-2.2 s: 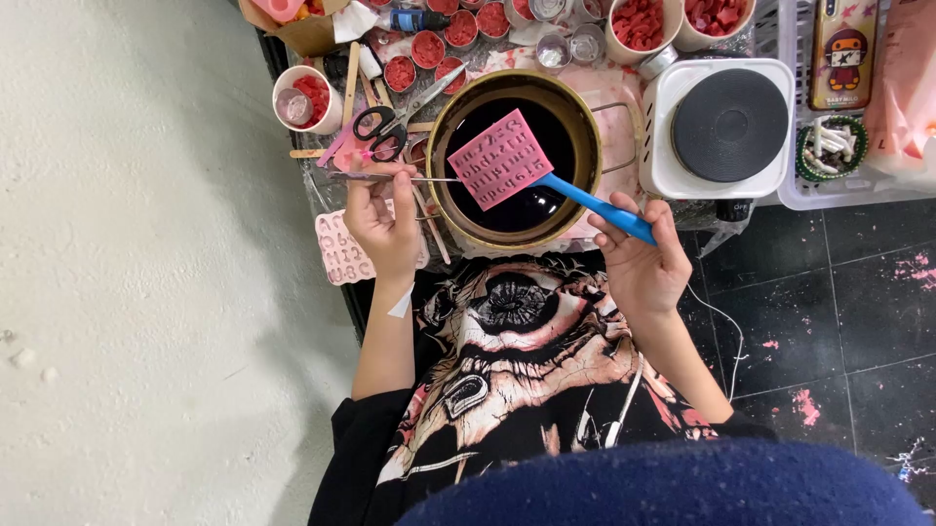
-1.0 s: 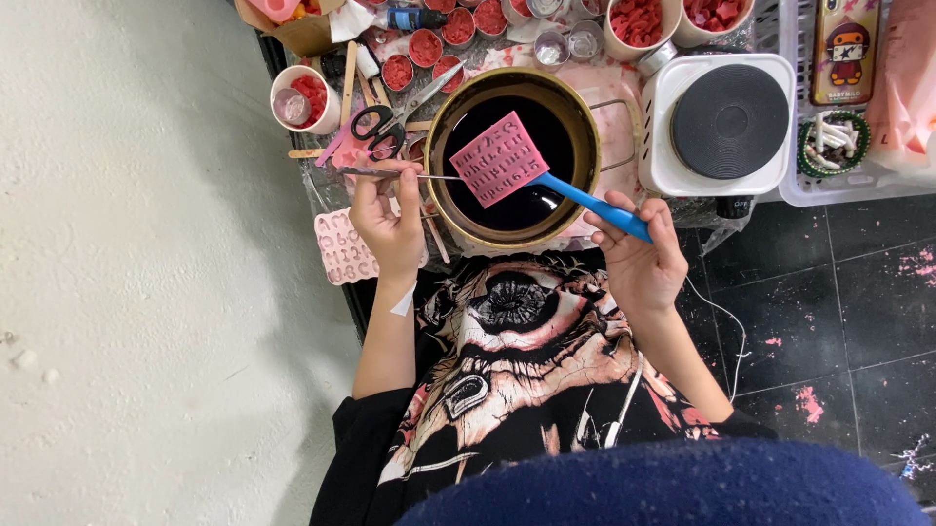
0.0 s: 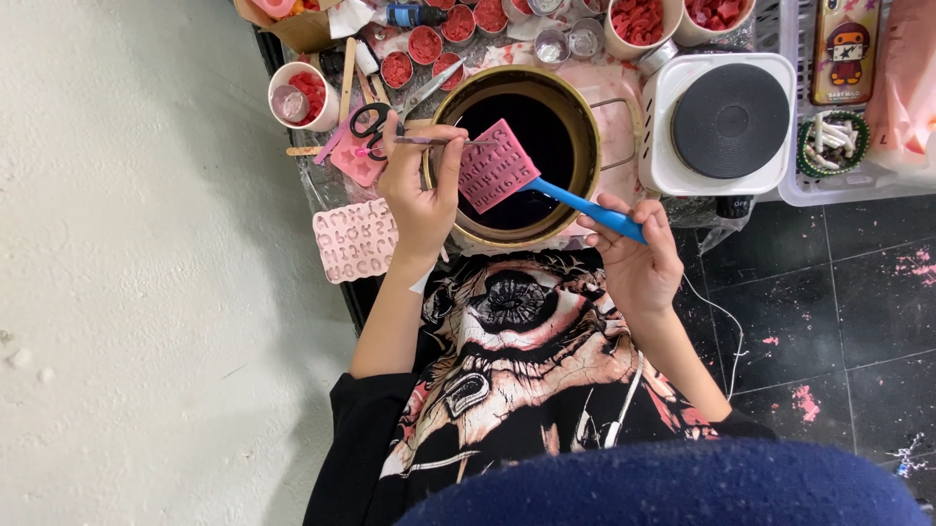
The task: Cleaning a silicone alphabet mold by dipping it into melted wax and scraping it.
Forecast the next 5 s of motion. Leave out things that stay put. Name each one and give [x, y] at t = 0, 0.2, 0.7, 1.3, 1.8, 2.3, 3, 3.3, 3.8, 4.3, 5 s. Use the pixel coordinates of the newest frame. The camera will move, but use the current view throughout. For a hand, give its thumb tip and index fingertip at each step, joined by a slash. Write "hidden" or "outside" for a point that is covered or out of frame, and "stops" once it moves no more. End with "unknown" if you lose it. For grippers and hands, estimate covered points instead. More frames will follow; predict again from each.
thin metal sculpting tool: [442, 142] [441, 140] [439, 141] [431, 144] [438, 145] [438, 143] [440, 141] [415, 144] [384, 159] [384, 164] [415, 167]
left hand: [457, 137]/[458, 140] [456, 136]/[457, 138] [453, 137]/[452, 139] [446, 139]/[444, 141] [451, 141]/[452, 143] [451, 137]/[452, 140] [453, 136]/[456, 139] [429, 137]/[428, 139] [394, 159]/[384, 145] [390, 163]/[383, 152] [427, 161]/[423, 164]
right hand: [654, 218]/[640, 222] [653, 217]/[637, 221] [651, 217]/[637, 221] [651, 217]/[635, 221] [648, 220]/[634, 222] [647, 218]/[633, 222] [647, 222]/[632, 224] [651, 220]/[636, 224] [650, 215]/[636, 221] [653, 215]/[638, 219] [629, 225]/[617, 226]

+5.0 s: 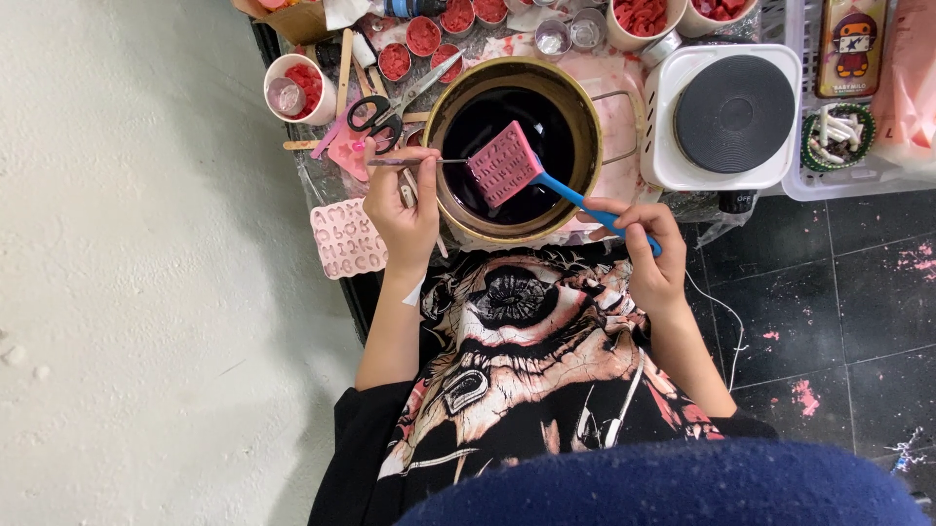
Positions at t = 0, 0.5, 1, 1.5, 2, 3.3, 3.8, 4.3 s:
dark pink silicone alphabet mold: [505, 164] [509, 163] [500, 167] [500, 167] [500, 167] [527, 159] [508, 185] [491, 207]
blue silicone spatula: [578, 199] [587, 185] [609, 182] [605, 185] [583, 173] [635, 155] [597, 175] [544, 156]
thin metal sculpting tool: [417, 161] [429, 157] [412, 160] [417, 159] [426, 160] [490, 166] [480, 170] [481, 174]
left hand: [429, 155]/[425, 158] [443, 150]/[441, 152] [420, 155]/[418, 154] [430, 157]/[427, 158] [438, 157]/[435, 160] [501, 168]/[495, 167] [491, 174]/[486, 173] [488, 180]/[482, 178]
right hand: [634, 221]/[622, 221] [630, 224]/[622, 221] [661, 214]/[654, 210] [665, 213]/[654, 204] [666, 195]/[641, 194] [713, 119]/[685, 155] [656, 146]/[639, 177] [589, 117]/[580, 148]

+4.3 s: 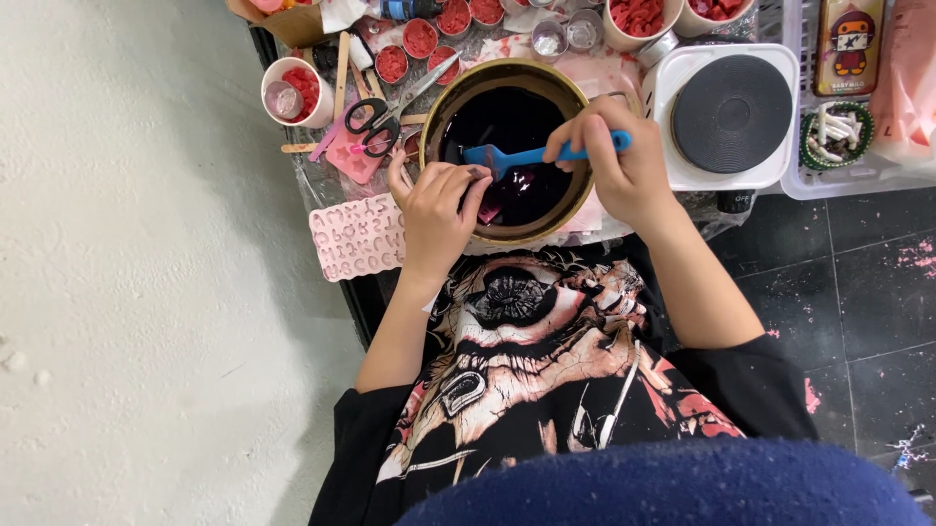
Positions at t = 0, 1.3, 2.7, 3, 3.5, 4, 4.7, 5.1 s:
dark pink silicone alphabet mold: [491, 205] [486, 201] [475, 199] [475, 199] [497, 169] [478, 144] [465, 141] [467, 145]
blue silicone spatula: [544, 153] [607, 145] [613, 158] [606, 173] [569, 192] [547, 180] [532, 177] [536, 180]
thin metal sculpting tool: [481, 172] [470, 185] [436, 177] [436, 173] [441, 169] [435, 171] [402, 174] [408, 164]
left hand: [488, 178]/[482, 176] [478, 181]/[473, 180] [442, 180]/[433, 185] [446, 177]/[436, 181] [452, 171]/[444, 172] [448, 173]/[440, 175] [415, 167]/[416, 170] [412, 160]/[414, 162]
right hand: [590, 114]/[581, 146] [675, 88]/[650, 128] [687, 132]/[662, 157] [684, 167]/[658, 186] [628, 191]/[616, 204] [601, 199]/[587, 199] [588, 194]/[574, 188] [593, 199]/[583, 192]

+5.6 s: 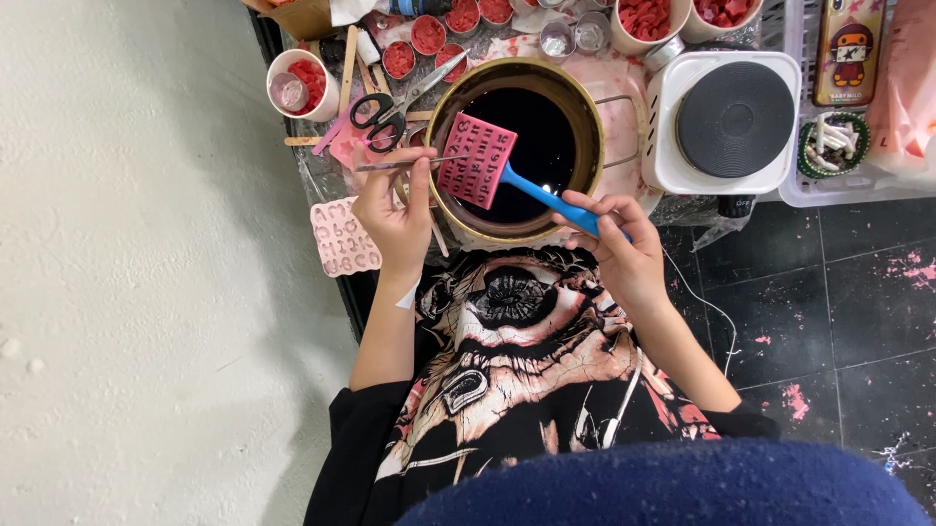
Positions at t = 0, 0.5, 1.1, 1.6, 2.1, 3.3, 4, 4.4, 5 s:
thin metal sculpting tool: [412, 162] [426, 163] [426, 165] [426, 163] [424, 161] [434, 155] stops
left hand: [423, 157]/[423, 157] [442, 158]/[442, 163] [438, 157]/[440, 165] [442, 158]/[441, 160] [441, 156]/[440, 165] [449, 149]/[447, 153] [452, 141]/[452, 146] [454, 142]/[454, 147] [456, 144]/[455, 155]

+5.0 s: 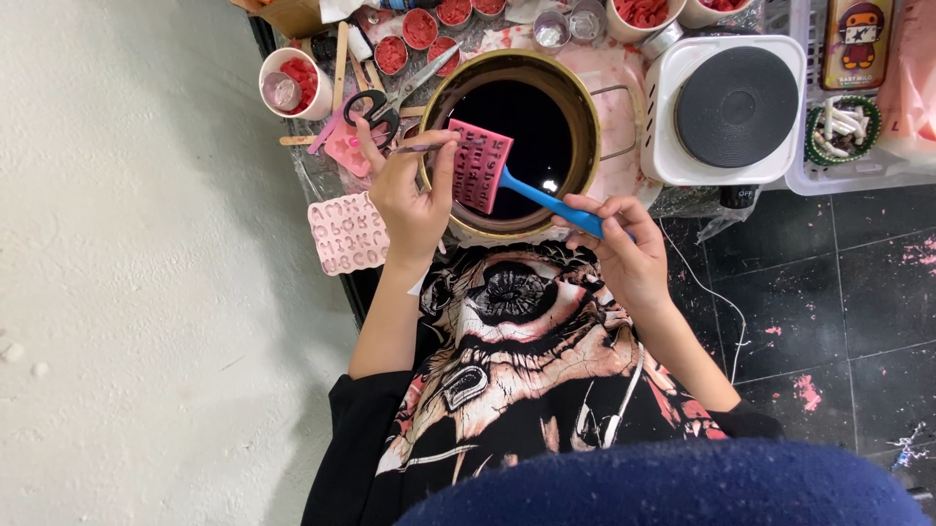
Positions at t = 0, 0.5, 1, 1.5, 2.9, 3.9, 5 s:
left hand: [449, 140]/[448, 151] [449, 145]/[450, 150] [454, 145]/[453, 157] [451, 151]/[450, 160] [463, 152]/[464, 155] [449, 139]/[449, 145] [424, 145]/[424, 147]

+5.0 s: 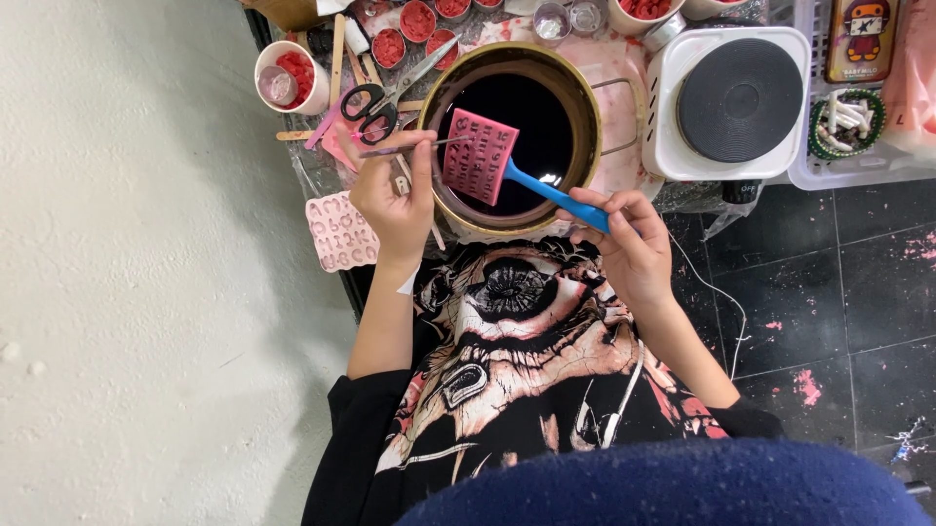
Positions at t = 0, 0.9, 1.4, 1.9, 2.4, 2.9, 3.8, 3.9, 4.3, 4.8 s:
thin metal sculpting tool: [414, 146] [408, 152] [409, 156] [420, 156] [420, 155] [395, 153] [399, 147] [395, 148] [386, 151] [388, 145]
left hand: [424, 141]/[424, 143] [416, 144]/[419, 146] [420, 150]/[419, 152] [430, 149]/[430, 152] [429, 147]/[428, 147] [403, 148]/[403, 146] [406, 140]/[408, 143] [402, 143]/[400, 140] stops

